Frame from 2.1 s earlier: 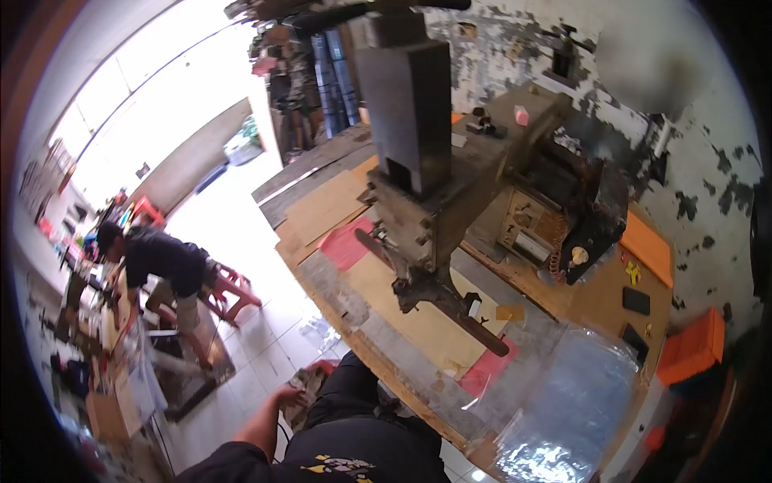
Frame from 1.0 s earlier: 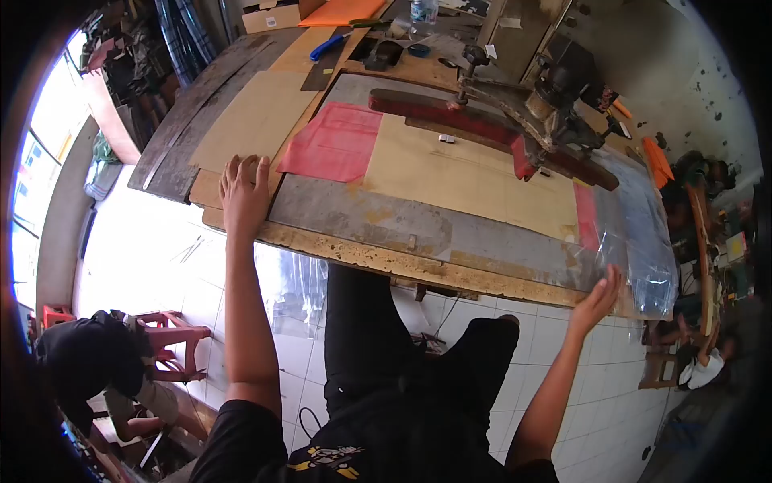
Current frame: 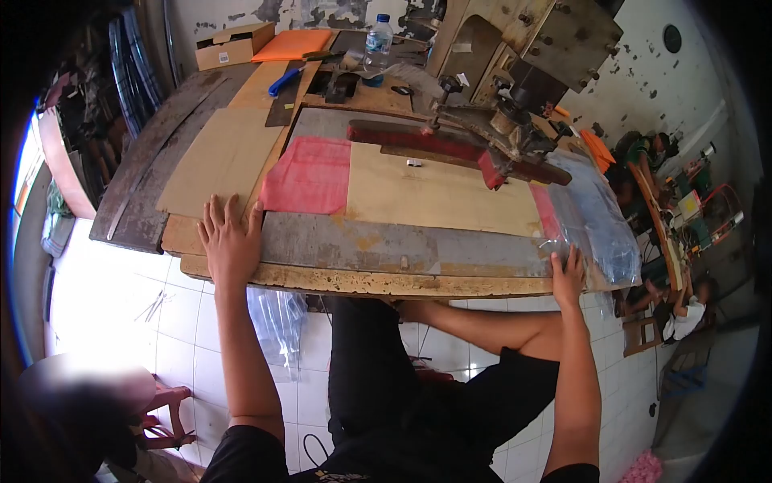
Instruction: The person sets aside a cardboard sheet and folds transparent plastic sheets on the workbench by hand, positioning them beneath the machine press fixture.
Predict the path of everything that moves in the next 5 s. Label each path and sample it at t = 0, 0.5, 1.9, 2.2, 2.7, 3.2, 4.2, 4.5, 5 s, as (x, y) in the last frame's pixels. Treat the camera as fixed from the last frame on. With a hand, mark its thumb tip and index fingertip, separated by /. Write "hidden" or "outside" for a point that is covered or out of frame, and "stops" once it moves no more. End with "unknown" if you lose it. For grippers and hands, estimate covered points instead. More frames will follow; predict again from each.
brown cardboard sheet: (221, 164) (221, 164) (223, 165) (210, 162) (197, 170) (165, 137) (240, 83) stops
left hand: (257, 206)/(229, 197) (256, 206)/(230, 195) (192, 181)/(165, 180) (167, 169)/(154, 177) (145, 178)/(134, 182) (123, 155)/(122, 163) (260, 98)/(243, 91) (253, 97)/(239, 91) (297, 213)/(299, 212)
right hand: (554, 255)/(574, 245) (572, 254)/(577, 246) (572, 250)/(580, 240) (573, 251)/(582, 238) (573, 253)/(583, 241) (570, 249)/(581, 236) (567, 247)/(580, 236) (570, 247)/(580, 238) (580, 252)/(581, 243)

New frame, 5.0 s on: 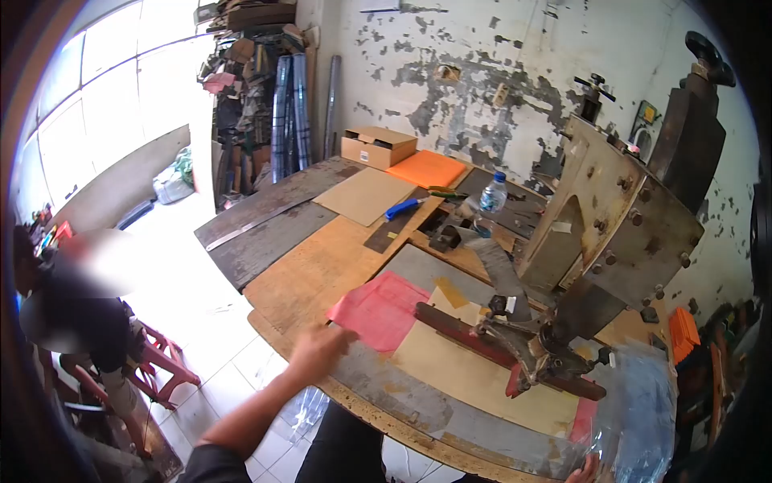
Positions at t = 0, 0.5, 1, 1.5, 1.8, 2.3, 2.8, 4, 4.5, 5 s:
transparent plastic sheet: hidden (634, 424) (639, 422) (638, 432) (637, 473) outside outside outside outside outside
left hand: (347, 340)/(349, 341) (355, 383)/(354, 386) (360, 391)/(361, 389) (360, 391)/(361, 390) (361, 390)/(363, 392) outside/(485, 456) (398, 434)/(396, 459) (363, 480)/outside (381, 461)/outside (381, 473)/outside
right hand: (581, 466)/(592, 455) (624, 458)/(638, 451) (627, 454)/(642, 436) (650, 453)/(654, 451) unknown

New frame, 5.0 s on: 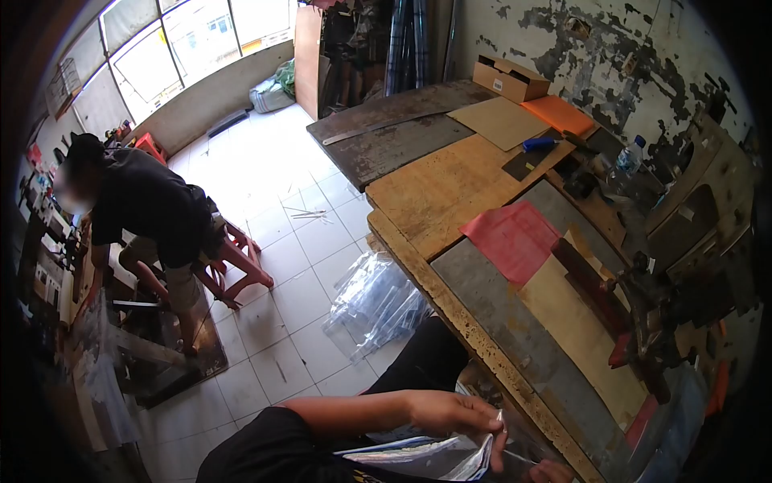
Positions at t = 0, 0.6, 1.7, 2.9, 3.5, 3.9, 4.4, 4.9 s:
transparent plastic sheet: (458, 450) (453, 464) (458, 461) (465, 462) (465, 469) (512, 459) (519, 467) (517, 463)
left hand: (499, 422)/(496, 452) (517, 468)/(506, 477) (514, 456)/(506, 468) (509, 471)/(511, 468) (515, 464)/(523, 461) (545, 445)/(554, 441) (540, 445)/(548, 441) (535, 448)/(543, 441)
right hand: (530, 473)/(537, 469) outside/(541, 447) (485, 482)/(538, 449) (515, 469)/(533, 454) (526, 464)/(537, 452) (550, 453)/(565, 440) (549, 452)/(565, 439) (552, 449)/(559, 443)

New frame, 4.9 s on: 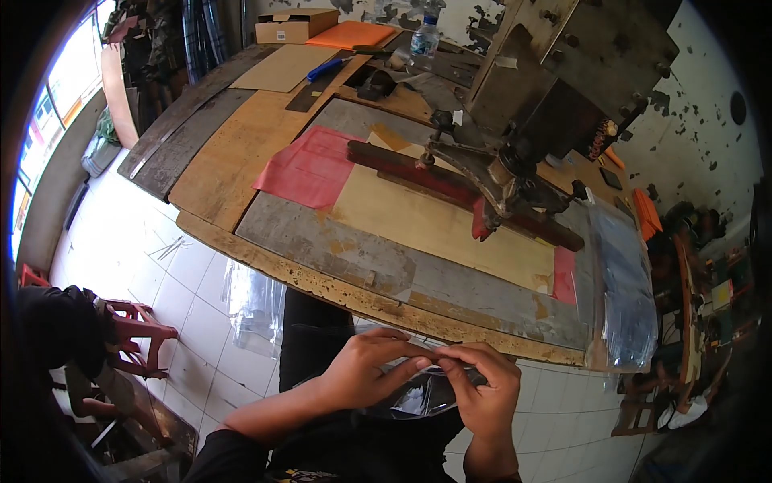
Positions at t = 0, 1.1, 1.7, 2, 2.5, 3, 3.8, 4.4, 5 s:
transparent plastic sheet: (413, 390) (414, 389) (442, 396) (442, 390) (456, 364) (451, 344) (443, 354) (440, 365) (434, 365)
left hand: (424, 365)/(429, 353) (428, 366)/(430, 355) (380, 338)/(364, 327) (371, 340)/(360, 329) (391, 296)/(396, 231) (388, 233)/(408, 216) (387, 265)/(379, 253) (410, 280)/(410, 252) (380, 254)/(395, 238)
right hand: (444, 359)/(447, 350) (457, 354)/(459, 353) (554, 369)/(556, 368) (584, 365)/(581, 360) (586, 327)/(582, 327) (590, 300)/(588, 290) (561, 312)/(561, 296) (527, 325)/(528, 315) (538, 329)/(539, 322)

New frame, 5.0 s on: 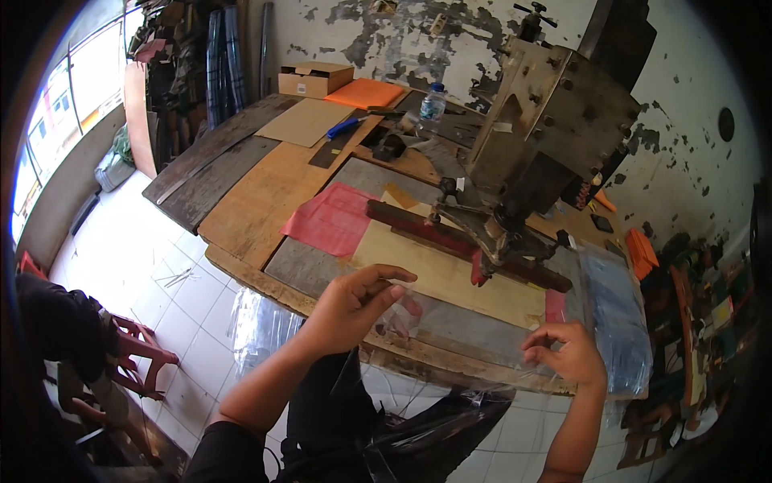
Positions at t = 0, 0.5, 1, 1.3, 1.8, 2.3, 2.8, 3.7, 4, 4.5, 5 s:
transparent plastic sheet: (440, 380) (438, 378) (447, 371) (445, 369) (443, 369) (443, 369) (441, 365) (455, 347) (459, 340) (470, 323) (472, 316)
left hand: (401, 290)/(412, 280) (389, 284)/(397, 279) (367, 267)/(376, 264) (360, 265)/(369, 262) (360, 265)/(368, 263) (357, 266)/(365, 263) (368, 269)/(375, 266) (408, 268)/(405, 263) (405, 269)/(411, 260) (422, 254)/(423, 248) (420, 255)/(424, 246)
right hand: (526, 353)/(528, 348) (538, 349)/(538, 344) (535, 331)/(536, 317) (539, 321)/(538, 308) (533, 328)/(535, 312) (538, 319)/(537, 308) (537, 319)/(537, 309) (522, 306)/(520, 301) (526, 318)/(521, 301) (535, 307)/(528, 286) (535, 305)/(529, 286)

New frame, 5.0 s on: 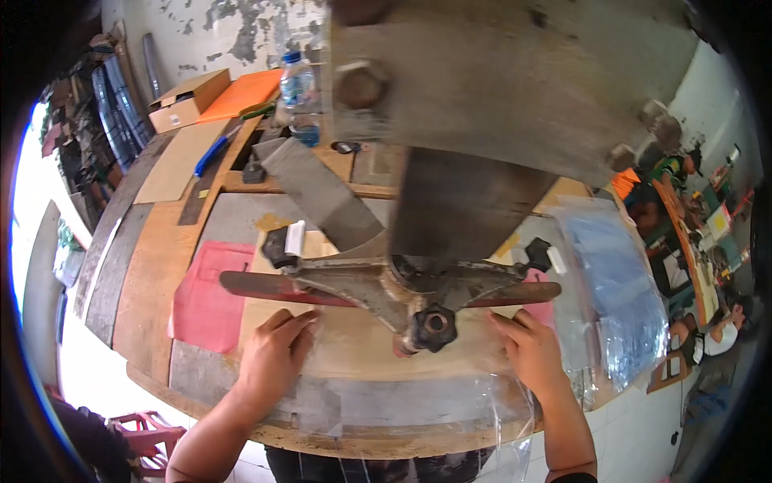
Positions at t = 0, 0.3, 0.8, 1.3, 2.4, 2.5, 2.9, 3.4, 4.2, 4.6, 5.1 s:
transparent plastic sheet: (408, 398) (405, 396) (410, 394) (412, 396) (401, 398) (406, 397) (404, 406) (408, 417) (406, 428) stops
left hand: (309, 333)/(314, 316) (310, 346)/(316, 316) (312, 348)/(312, 317) (315, 347)/(312, 318) (309, 358)/(307, 334) (312, 355)/(310, 331) (313, 356)/(310, 336) (309, 362)/(305, 334) (275, 424)/(267, 407) (271, 426)/(265, 411) (272, 426)/(266, 414)
right hand: (508, 338)/(493, 315) (506, 337)/(492, 316) (504, 335)/(490, 315) (505, 334)/(491, 314) (501, 335)/(497, 327) (501, 334)/(495, 323) (504, 336)/(494, 319) (505, 336)/(491, 319) (562, 384)/(555, 371) stops

